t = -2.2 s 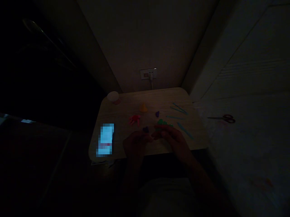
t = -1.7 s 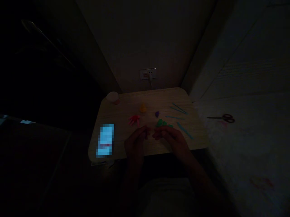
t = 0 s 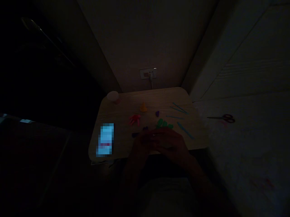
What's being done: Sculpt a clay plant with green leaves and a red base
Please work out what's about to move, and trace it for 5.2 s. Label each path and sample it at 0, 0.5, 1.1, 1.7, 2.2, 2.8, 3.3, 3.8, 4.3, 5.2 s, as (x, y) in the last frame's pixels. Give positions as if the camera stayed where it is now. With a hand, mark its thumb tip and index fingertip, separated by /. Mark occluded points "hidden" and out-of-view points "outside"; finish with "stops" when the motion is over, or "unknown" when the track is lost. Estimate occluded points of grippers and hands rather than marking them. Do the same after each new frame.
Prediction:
small purple clay piece: hidden (151, 135) (152, 133) (152, 134) (152, 139) (151, 136) (149, 139) (150, 137) (153, 137) (155, 140)
left hand: (157, 143)/(153, 135) (150, 132)/(153, 135) (150, 135)/(149, 130) (152, 133)/(150, 132) (155, 137)/(151, 137) (152, 135)/(149, 133) (147, 133)/(149, 134) (154, 136)/(149, 132) (157, 135)/(155, 128) (158, 142)/(153, 136)
right hand: (152, 147)/(148, 139) (152, 146)/(150, 133) (155, 141)/(154, 130) (156, 139)/(153, 133) (160, 136)/(156, 134) (161, 136)/(157, 135) (161, 136)/(156, 135) (161, 134)/(158, 133) (157, 142)/(152, 135) (158, 140)/(154, 141)

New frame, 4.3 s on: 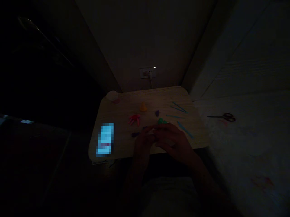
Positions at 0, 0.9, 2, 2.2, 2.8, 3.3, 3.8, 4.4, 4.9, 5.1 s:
small purple clay piece: (153, 137) (155, 140) (159, 140) (158, 140) (155, 143) (155, 146) (156, 145) (158, 144) stops
left hand: (156, 135)/(154, 128) (157, 141)/(152, 136) (161, 143)/(161, 141) (160, 143)/(161, 145) (159, 144)/(154, 143) (162, 149)/(160, 143) (154, 140)/(157, 145) (160, 148)/(159, 148) (169, 157)/(164, 156) (162, 145)/(161, 148)
right hand: (156, 142)/(151, 135) (158, 140)/(153, 141) (154, 144)/(166, 147) (153, 144)/(163, 144) (156, 148)/(154, 147) (155, 146)/(159, 157) (152, 151)/(147, 138) (155, 152)/(163, 152) (159, 167)/(162, 151) (156, 154)/(156, 144)

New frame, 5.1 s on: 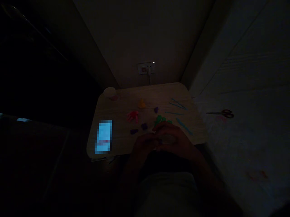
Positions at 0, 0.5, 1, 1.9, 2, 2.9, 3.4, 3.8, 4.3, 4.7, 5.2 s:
small purple clay piece: (157, 140) (153, 135) (150, 135) (157, 135) (158, 136) (147, 136) stops
left hand: (161, 141)/(159, 144) (151, 133)/(156, 137) (154, 136)/(157, 131) (158, 141)/(157, 132) (159, 141)/(160, 135) (147, 133)/(149, 134) (151, 134)/(146, 133) (151, 136)/(144, 134) (149, 132)/(146, 133) (151, 135)/(146, 133) (146, 132)/(147, 131)
right hand: (155, 150)/(154, 140) (154, 134)/(151, 131) (159, 132)/(159, 133) (154, 134)/(158, 139) (153, 133)/(156, 141) (162, 125)/(156, 135) (160, 126)/(158, 134) (161, 126)/(158, 133) (161, 126)/(158, 134) (162, 126)/(159, 133) (163, 125)/(161, 133)

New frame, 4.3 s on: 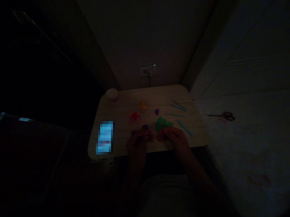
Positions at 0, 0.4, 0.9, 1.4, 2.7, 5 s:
left hand: (150, 134)/(147, 134) (152, 136)/(147, 134) (148, 134)/(148, 133) (152, 137)/(148, 137) (150, 136)/(145, 127) (153, 132)/(161, 128)
right hand: (163, 128)/(159, 135) (163, 128)/(160, 135) (164, 127)/(162, 135) (165, 126)/(161, 134) (164, 126)/(161, 134) (141, 146)/(140, 117)

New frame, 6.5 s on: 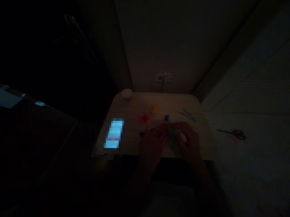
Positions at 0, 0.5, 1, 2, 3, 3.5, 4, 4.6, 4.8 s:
oblong purple clay piece: (142, 134) hidden hidden hidden hidden (143, 134) (146, 134) (151, 135) (152, 135)
left hand: (149, 127)/(162, 124) (150, 130)/(153, 123) (153, 131)/(155, 129) (158, 133)/(154, 133) (151, 129)/(150, 128) (143, 133)/(146, 129) (140, 133)/(143, 134) (152, 134)/(151, 133) (156, 138)/(154, 135)
right hand: (173, 131)/(167, 128) (163, 133)/(160, 131) (164, 131)/(161, 130) (162, 131)/(158, 130) (162, 133)/(160, 127) (158, 131)/(156, 128) (155, 130)/(153, 130) (153, 136)/(148, 136) (157, 134)/(154, 136)

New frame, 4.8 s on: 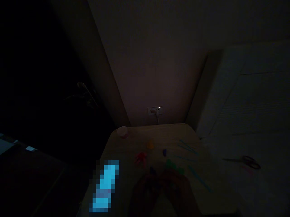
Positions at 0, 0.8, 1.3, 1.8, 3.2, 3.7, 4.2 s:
oblong purple clay piece: (153, 182) (159, 189) (139, 183) (143, 180) (149, 184) (147, 189) (155, 190)
left hand: (159, 186)/(157, 179) (160, 190)/(160, 190) (141, 179)/(143, 178) (147, 185)/(148, 175) (148, 183)/(148, 180) (142, 180)/(145, 183) (151, 180)/(151, 176)
right hand: (159, 180)/(156, 183) (159, 193)/(153, 192) (202, 160)/(200, 159) (170, 175)/(168, 177) (155, 202)/(150, 198) (154, 199)/(151, 199) (156, 197)/(153, 198)

